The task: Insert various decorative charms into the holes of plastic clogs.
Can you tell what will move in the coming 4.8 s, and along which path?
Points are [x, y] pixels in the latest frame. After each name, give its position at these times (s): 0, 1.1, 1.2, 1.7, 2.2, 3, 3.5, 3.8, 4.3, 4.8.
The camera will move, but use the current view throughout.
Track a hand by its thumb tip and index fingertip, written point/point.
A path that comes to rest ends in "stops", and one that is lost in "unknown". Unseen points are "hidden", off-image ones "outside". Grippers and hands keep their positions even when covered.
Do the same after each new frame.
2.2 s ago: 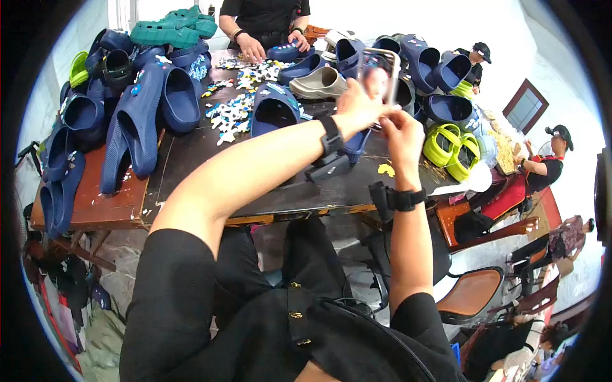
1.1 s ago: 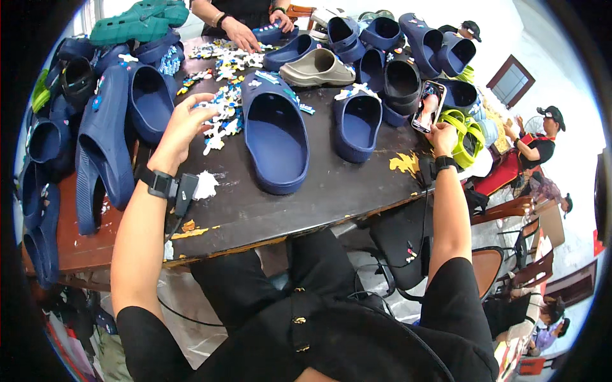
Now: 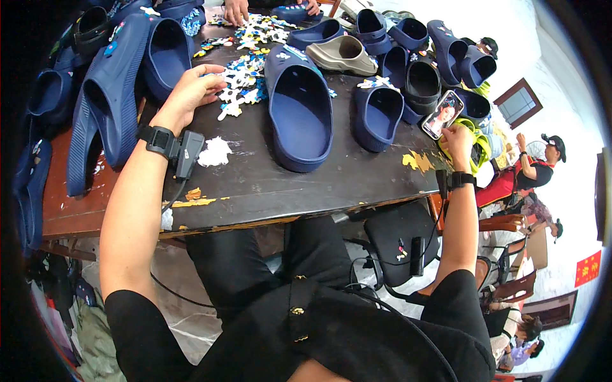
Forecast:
left hand: [222, 78]/[225, 72] [230, 78]/[231, 71] [233, 78]/[234, 70] [215, 75]/[217, 66] [208, 99]/[211, 84] [204, 100]/[200, 95] stops
right hand: [442, 129]/[444, 133] [275, 75]/[277, 68] [292, 62]/[293, 55] [337, 67]/[334, 64] [384, 63]/[382, 53] [455, 120]/[459, 106] [460, 125]/[460, 112] [457, 127]/[458, 115] [451, 130]/[451, 119] [445, 139]/[447, 127]

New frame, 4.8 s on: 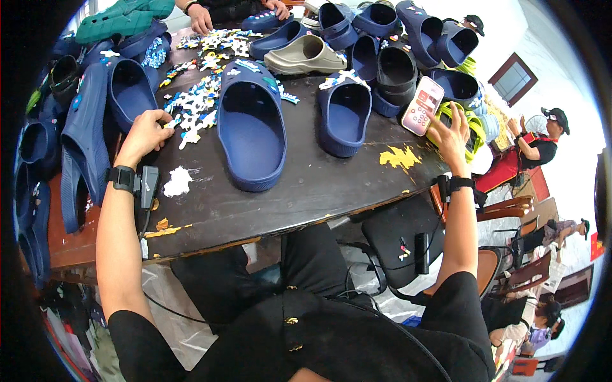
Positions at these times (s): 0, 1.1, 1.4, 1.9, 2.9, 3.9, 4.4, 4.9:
large navy clog with lettering charm: [251, 124] [251, 124] [251, 124] [256, 120] [275, 131] [278, 139] [275, 140] [271, 138]
left hand: [170, 130]/[169, 123] [162, 119]/[164, 121] [171, 107]/[170, 112] [171, 108]/[172, 98] [192, 113]/[185, 106] [242, 99]/[248, 90] [233, 104]/[240, 94] [224, 106]/[240, 95]
right hand: [432, 128]/[433, 114] [408, 164]/[413, 144] [304, 185]/[300, 150] [271, 184]/[287, 163] [298, 164]/[316, 136] [319, 172]/[318, 137] [315, 170]/[313, 137] [310, 169]/[306, 136]

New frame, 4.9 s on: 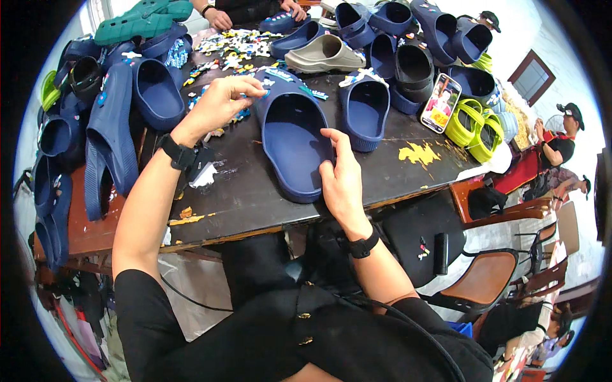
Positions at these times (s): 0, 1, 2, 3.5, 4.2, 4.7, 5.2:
large navy clog with lettering charm: [293, 134] [302, 133] [302, 82] [79, 123] [73, 135] stops
small navy clog with white charms: [365, 111] [365, 111] [365, 111] [365, 111] [365, 111] [365, 112] [370, 98]
small round blue charm: [262, 93] hidden [259, 75] hidden hidden hidden hidden
left hand: [247, 103]/[263, 93] [254, 89]/[263, 83] [273, 124]/[256, 79] [61, 135]/[59, 131] [59, 173]/[59, 160] [73, 91]/[77, 67] [351, 119]/[336, 111]
right hand: [330, 163]/[327, 131] [336, 168]/[332, 131] [320, 168]/[319, 147] [301, 174]/[301, 160] [307, 173]/[306, 160] [362, 152]/[375, 134] [361, 164]/[376, 146]

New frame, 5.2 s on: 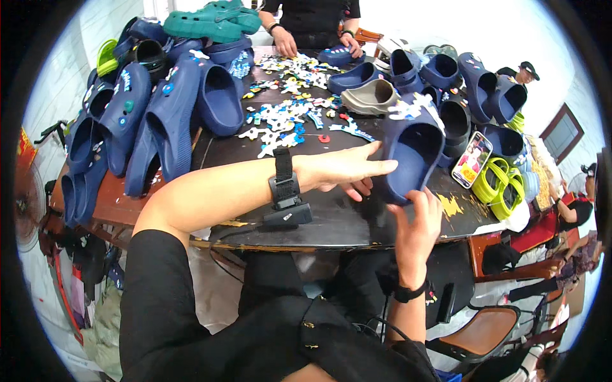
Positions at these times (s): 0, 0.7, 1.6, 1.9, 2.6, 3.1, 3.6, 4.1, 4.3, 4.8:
small navy clog with white charms: [411, 150] [337, 42] [334, 65] [334, 65] hidden hidden hidden hidden hidden hidden
large navy clog with assorted charms: [404, 71] [404, 71] [408, 70] [408, 68] [408, 63] [364, 64] [353, 83] [320, 82] [320, 80] [338, 93]
left hand: [393, 167]/[380, 155] [330, 41]/[326, 48] [412, 85]/[397, 68] [408, 91]/[398, 74] [404, 87]/[394, 65] [355, 142]/[358, 114] [327, 114]/[303, 79] [321, 123]/[311, 98] [313, 120]/[306, 95] [308, 123]/[300, 94]
right hand: [394, 206]/[409, 194] [390, 214]/[404, 193] [386, 214]/[396, 200] [385, 215]/[395, 203] [385, 212]/[396, 191] [373, 88]/[398, 73] [358, 112]/[378, 83] [330, 123]/[355, 79] [351, 109]/[361, 83] [363, 101]/[371, 100]

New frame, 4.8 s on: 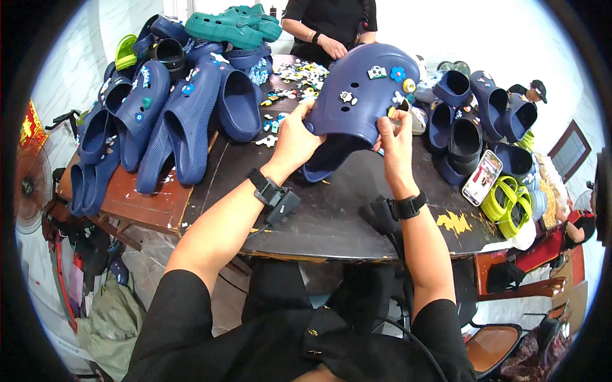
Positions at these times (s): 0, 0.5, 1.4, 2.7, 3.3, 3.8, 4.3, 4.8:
large navy clog with assorted charms: [358, 107] [353, 107] [341, 110] [360, 117] [353, 113] [351, 120] [355, 128] [351, 123]
small black charm: hidden hidden [386, 126] hidden hidden hidden [363, 171] [363, 171]
orange charm: [393, 113] [393, 113] [393, 113] [400, 124] hidden hidden hidden hidden
round yellow charm: [409, 86] [409, 86] [409, 86] [409, 86] [409, 86] [409, 86] [411, 122] hidden
left hand: [326, 135]/[320, 105] [322, 134]/[320, 105] [320, 132]/[317, 101] [324, 137]/[323, 108] [318, 136]/[319, 105] stops
right hand: [381, 116]/[388, 116] [390, 114]/[386, 118] [394, 115]/[387, 118] [392, 114]/[402, 120] [397, 115]/[400, 114] [373, 138]/[376, 135] [408, 111]/[412, 119] [408, 114]/[409, 116]

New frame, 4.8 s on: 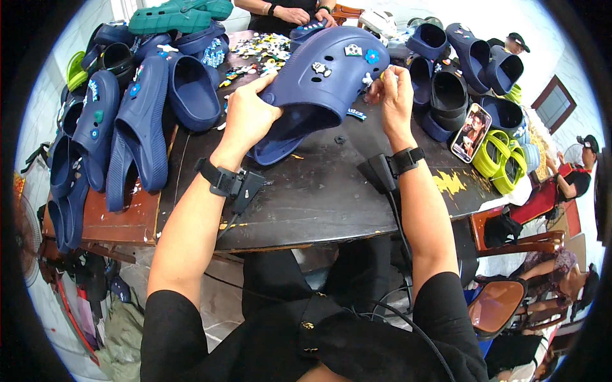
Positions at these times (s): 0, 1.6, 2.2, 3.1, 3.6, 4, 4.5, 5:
large navy clog with assorted charms: [318, 88] [307, 89] [317, 101] [309, 90] [302, 101] [304, 97] [305, 100] [298, 91]
white bone charm: [367, 79] [357, 89] hidden hidden hidden hidden hidden hidden
blue flower charm: [371, 56] [371, 56] [374, 81] [356, 106] [351, 113] stops
green and white charm: [353, 51] [353, 51] [353, 51] [353, 51] [353, 51] [349, 76] hidden hidden
left hand: [278, 110]/[276, 78] [268, 107]/[266, 75] [275, 113]/[281, 79] [263, 107]/[265, 71] [265, 105]/[275, 80] [268, 110]/[271, 77] [268, 109]/[272, 80] [259, 101]/[265, 71]
right hand: [382, 70]/[383, 72] [355, 90]/[361, 93] [356, 78]/[382, 79] [369, 81]/[377, 77] [356, 84]/[360, 62] [355, 90]/[349, 66] [348, 101]/[359, 91] [346, 104]/[351, 91]

